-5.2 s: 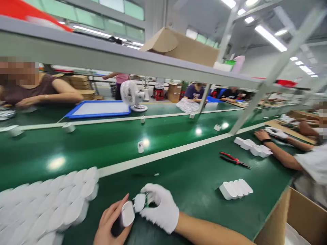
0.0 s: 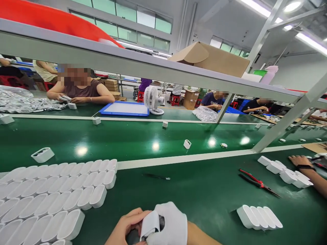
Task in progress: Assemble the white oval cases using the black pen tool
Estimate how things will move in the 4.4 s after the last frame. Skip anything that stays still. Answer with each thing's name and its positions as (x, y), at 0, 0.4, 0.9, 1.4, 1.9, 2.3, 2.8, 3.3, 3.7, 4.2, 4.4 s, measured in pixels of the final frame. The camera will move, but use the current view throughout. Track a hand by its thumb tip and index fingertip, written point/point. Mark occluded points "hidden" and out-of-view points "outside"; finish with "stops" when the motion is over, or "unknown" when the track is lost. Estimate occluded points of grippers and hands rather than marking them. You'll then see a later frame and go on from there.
white oval case: (150, 225) (148, 217) (149, 221) (149, 221) (144, 208) (143, 209) (145, 209) stops
white insert with circuit board: hidden hidden (149, 220) (149, 221) (144, 207) (143, 208) (145, 208) stops
black pen-like tweezers: (157, 177) (157, 177) (157, 177) (165, 194) (178, 196) (168, 205) (163, 205) (163, 206) (163, 206) (162, 204) (167, 202)
left hand: (153, 241)/(158, 220) (150, 234)/(154, 218) (150, 224)/(153, 218) (151, 227)/(153, 213) (148, 217)/(146, 205) (146, 216)/(148, 203) stops
right hand: (148, 229)/(149, 226) (146, 229)/(144, 231) (162, 188)/(158, 177) (173, 193)/(171, 194) (164, 191)/(165, 186) (160, 196)/(162, 192) (154, 198)/(159, 194) (154, 198)/(159, 194) (153, 199)/(158, 195) (151, 199)/(157, 196) (154, 196)/(159, 194)

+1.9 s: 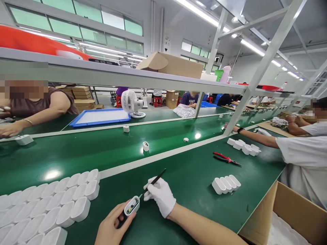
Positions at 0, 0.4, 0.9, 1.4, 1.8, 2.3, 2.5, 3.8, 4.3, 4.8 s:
white oval case: (132, 206) (130, 206) (132, 206) (132, 206) (132, 207) (132, 206) (133, 207) (133, 202) (166, 146) (163, 144)
black pen-like tweezers: (154, 181) (148, 190) (145, 191) (145, 191) (146, 192) (145, 191) (149, 188) hidden (153, 203) (153, 203)
white oval case: (92, 190) (92, 190) (92, 190) (92, 190) (92, 190) (92, 190) (92, 190) (92, 190) (92, 190) (99, 196)
right hand: (147, 183)/(150, 180) (144, 189)/(148, 187) (139, 192)/(144, 189) (138, 192)/(144, 189) (138, 193)/(143, 190) (136, 194)/(142, 191) (139, 191)/(145, 188) (133, 205)/(131, 197) (166, 145)/(164, 143) (165, 152)/(168, 140)

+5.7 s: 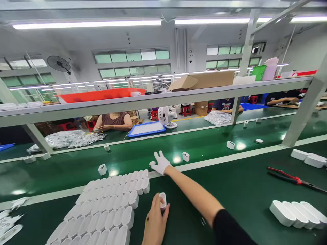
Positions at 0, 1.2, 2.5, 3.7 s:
white oval case: (162, 199) (166, 200) (171, 232) (175, 208)
white insert with circuit board: (152, 164) (192, 176) (165, 216) hidden
left hand: (166, 203)/(165, 200) (171, 207)/(168, 190) (170, 241)/(181, 227) (176, 205)/(177, 197)
right hand: (155, 168)/(155, 155) (198, 181)/(198, 171) (184, 230)/(177, 222) (174, 224)/(173, 207)

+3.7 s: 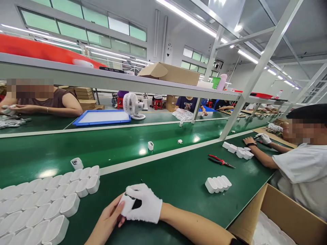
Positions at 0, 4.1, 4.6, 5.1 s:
black pen-like tweezers: hidden (156, 174) (156, 180) (153, 185)
right hand: (123, 222)/(125, 204) (156, 163)/(156, 168) (144, 178)/(146, 181) (138, 182)/(141, 184)

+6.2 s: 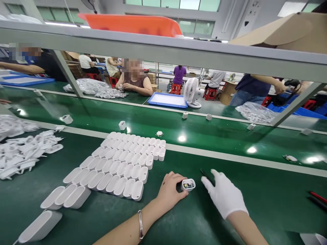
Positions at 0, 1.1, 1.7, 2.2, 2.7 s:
white oval case: (188, 185) (184, 135) (175, 135) stops
white oval case: (162, 154) (162, 154) (162, 154) (162, 161) hidden
white insert with circuit board: (159, 133) (159, 133) (161, 134) (162, 135) (216, 165)
left hand: (186, 194)/(189, 181) (178, 182)/(178, 171) (164, 172)/(164, 155) (164, 170)/(168, 156) unknown
right hand: (204, 180)/(207, 174) (187, 132)/(183, 132) (134, 131)/(135, 126) (163, 135)/(159, 131) (218, 170)/(218, 162)

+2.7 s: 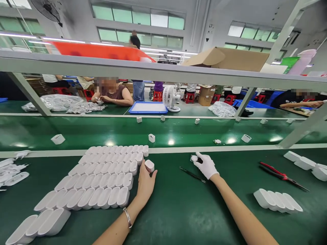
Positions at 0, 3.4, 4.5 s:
white oval case: hidden (156, 169) (169, 180)
white insert with circuit board: (194, 158) (156, 166) (169, 178)
white insert with circuit board: (218, 142) (218, 142) (200, 166)

